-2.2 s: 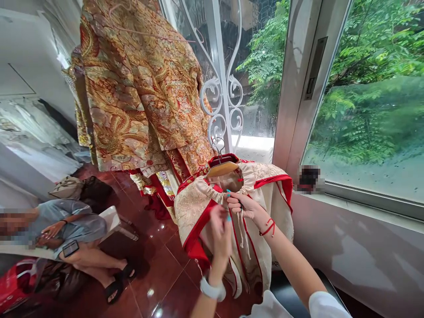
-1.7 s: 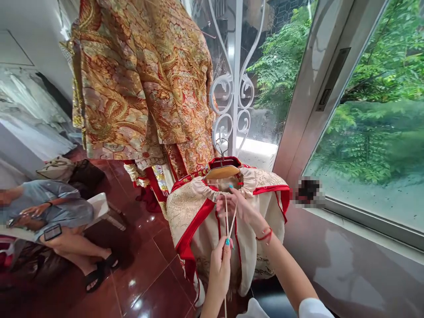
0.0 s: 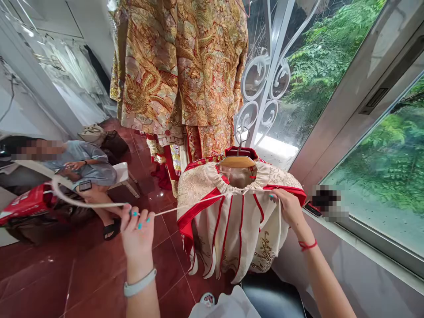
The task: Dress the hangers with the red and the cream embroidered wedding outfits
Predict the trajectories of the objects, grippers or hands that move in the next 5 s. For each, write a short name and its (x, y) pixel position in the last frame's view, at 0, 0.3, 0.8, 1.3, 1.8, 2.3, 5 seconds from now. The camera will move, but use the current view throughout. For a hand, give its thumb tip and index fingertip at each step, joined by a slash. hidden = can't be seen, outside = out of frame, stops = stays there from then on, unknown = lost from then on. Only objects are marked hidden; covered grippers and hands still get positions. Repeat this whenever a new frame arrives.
cream skirt with red trim and drawstring: (237, 216) (234, 214) (234, 217) (234, 218) (234, 219) (233, 219) (231, 206)
left hand: (143, 210)/(133, 206) (191, 215)/(191, 206) (231, 198)/(227, 201) (232, 198)/(233, 193) (235, 186)/(239, 187) (222, 189)/(228, 191) (199, 243)/(205, 235)
right hand: (268, 197)/(267, 203) (259, 197)/(255, 194) (252, 201)/(250, 196) (260, 187)/(254, 187) (237, 186)/(235, 192) (252, 182)/(249, 188) (231, 267)/(233, 242)

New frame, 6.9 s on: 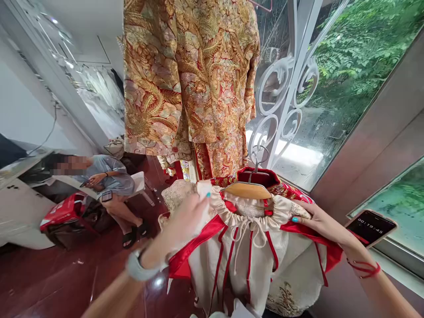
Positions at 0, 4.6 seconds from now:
cream embroidered jacket: (185, 199) (213, 235)
left hand: (203, 196)/(197, 208) (208, 207)/(213, 190)
right hand: (291, 218)/(279, 207) (316, 204)/(310, 175)

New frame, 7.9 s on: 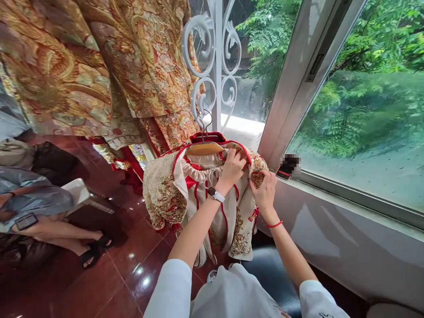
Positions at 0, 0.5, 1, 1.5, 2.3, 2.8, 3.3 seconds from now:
cream skirt with red trim and drawstring: (215, 212) (219, 216) (208, 203) (216, 215) (214, 208) (216, 213) hidden
cream embroidered jacket: (195, 185) (195, 185) (204, 186) (198, 180) (199, 178) (200, 179) (201, 181)
left hand: (240, 166)/(243, 162) (240, 163)/(242, 162) (241, 181)/(242, 173) (251, 176)/(257, 173) (260, 184)/(261, 184) (254, 184)/(257, 181) unknown
right hand: (253, 184)/(260, 175) (260, 179)/(260, 176) (241, 198)/(242, 192) (293, 174)/(288, 166) (298, 167)/(288, 161) (289, 191)/(280, 178) (244, 206)/(240, 191)

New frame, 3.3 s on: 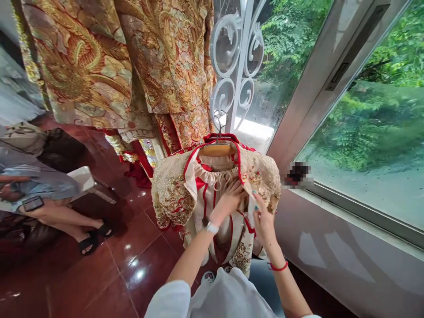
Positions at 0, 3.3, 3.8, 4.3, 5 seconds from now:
cream embroidered jacket: (212, 181) (220, 186) stops
right hand: (254, 211)/(251, 196) (233, 241)/(235, 238) (237, 238)/(238, 244) (229, 242)/(231, 240) (220, 252)/(222, 250)

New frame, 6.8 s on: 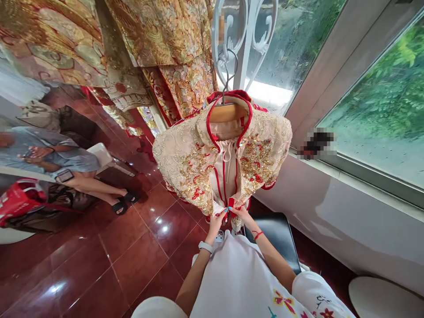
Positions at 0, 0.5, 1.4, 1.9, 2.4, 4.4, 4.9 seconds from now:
cream embroidered jacket: (223, 156) (224, 157) (224, 158) (225, 160) (225, 163) stops
left hand: (227, 211)/(225, 212) (227, 215)/(226, 217) (227, 212)/(225, 217) (226, 212)/(223, 213) (223, 201)/(225, 202) (198, 191)/(190, 185) (197, 186)/(193, 182)
right hand: (229, 210)/(232, 211) (226, 219)/(230, 222) unknown

